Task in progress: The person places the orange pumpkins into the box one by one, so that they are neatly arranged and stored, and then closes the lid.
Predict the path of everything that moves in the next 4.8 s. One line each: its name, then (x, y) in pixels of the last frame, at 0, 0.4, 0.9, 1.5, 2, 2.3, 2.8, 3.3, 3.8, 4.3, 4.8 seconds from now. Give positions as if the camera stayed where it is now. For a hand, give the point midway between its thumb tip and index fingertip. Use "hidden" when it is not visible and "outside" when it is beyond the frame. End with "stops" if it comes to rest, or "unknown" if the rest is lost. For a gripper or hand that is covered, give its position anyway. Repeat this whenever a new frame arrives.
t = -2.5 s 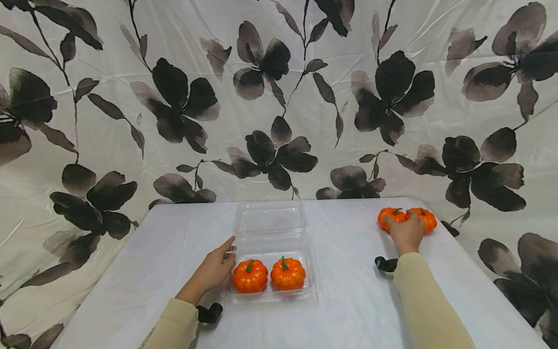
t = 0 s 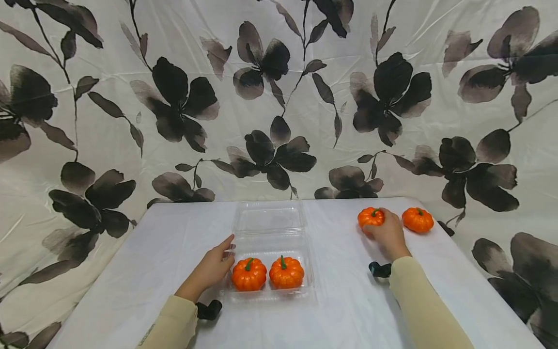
small orange pumpkin: (371, 219) (363, 220) (354, 221) (338, 223) (327, 224) (321, 223) (313, 223) (306, 223) (298, 228) (292, 239) (291, 243)
right hand: (364, 216) (356, 217) (347, 217) (329, 221) (318, 222) (312, 222) (304, 222) (298, 220) (290, 224) (286, 231) (284, 241)

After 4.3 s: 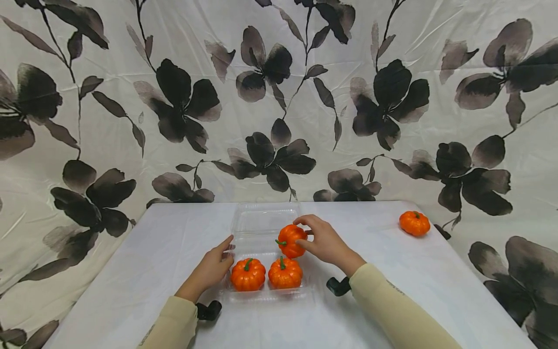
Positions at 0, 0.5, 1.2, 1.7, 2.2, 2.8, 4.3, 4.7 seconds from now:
right hand: (286, 232) (284, 241) (283, 245) (283, 245) (284, 246) (287, 246) (339, 224) (357, 219)

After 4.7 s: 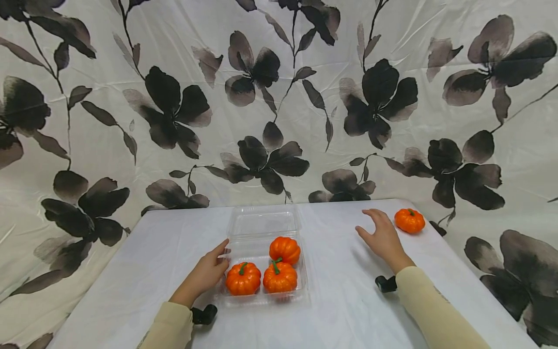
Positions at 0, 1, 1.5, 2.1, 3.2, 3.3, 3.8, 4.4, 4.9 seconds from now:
small orange pumpkin: (409, 221) (409, 221) (407, 217) (407, 219) (407, 219) (407, 219) (403, 220) (388, 217) (378, 218)
right hand: (351, 219) (380, 211) (394, 209) (401, 210) (404, 214) (404, 215) (400, 216) (383, 213) (371, 214)

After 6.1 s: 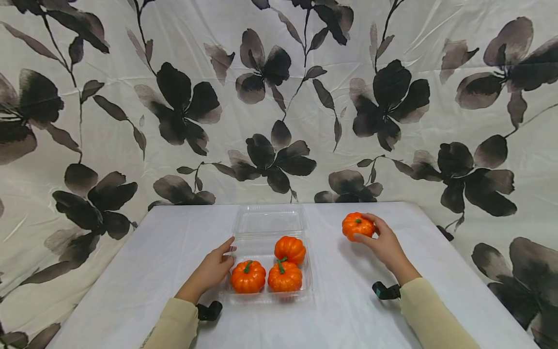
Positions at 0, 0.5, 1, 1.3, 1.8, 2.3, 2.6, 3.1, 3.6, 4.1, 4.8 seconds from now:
small orange pumpkin: (357, 227) (345, 226) (334, 226) (327, 226) (320, 225) (313, 226) (308, 226) (298, 224) (286, 225) (279, 227) (266, 233)
right hand: (348, 222) (336, 221) (325, 221) (318, 221) (311, 220) (307, 220) (300, 221) (289, 218) (279, 219) (271, 221) (256, 226)

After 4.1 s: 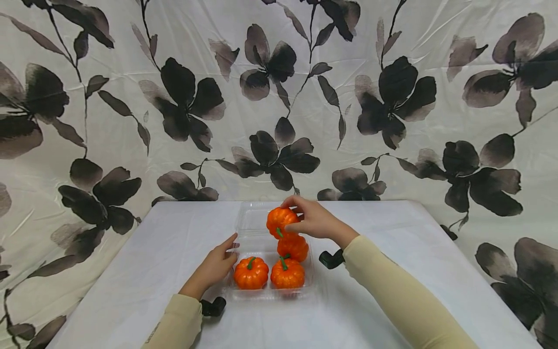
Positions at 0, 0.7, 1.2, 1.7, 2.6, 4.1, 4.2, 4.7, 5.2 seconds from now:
small orange pumpkin: (282, 224) (270, 230) (260, 235) (257, 242) (255, 247) (262, 243) stops
left hand: (232, 242) (232, 242) (232, 241) (232, 241) (232, 241) (230, 224) (230, 223) stops
right hand: (275, 218) (259, 223) (251, 230) (247, 238) (244, 244) (269, 219) (272, 217) (288, 211) (297, 212)

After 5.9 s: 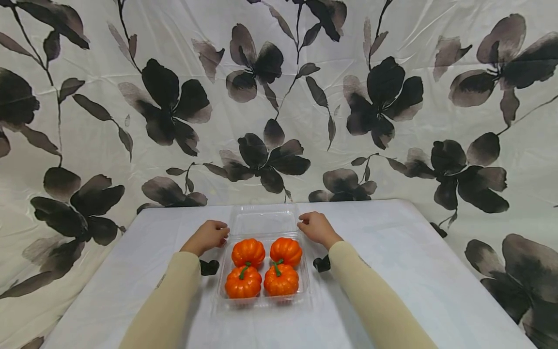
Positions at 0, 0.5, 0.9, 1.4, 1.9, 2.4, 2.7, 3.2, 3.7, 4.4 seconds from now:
clear plastic box with hinged lid: (265, 254) (264, 251) (265, 247) (264, 244) (265, 247) (272, 244) (274, 247) (274, 254) stops
left hand: (221, 228) (221, 225) (220, 222) (219, 221) (218, 225) (225, 225) (225, 225) (223, 226) (225, 229) (226, 240)
right hand: (290, 221) (290, 217) (293, 212) (293, 212) (296, 213) (302, 215) (304, 218) (307, 227) (308, 226) (307, 233)

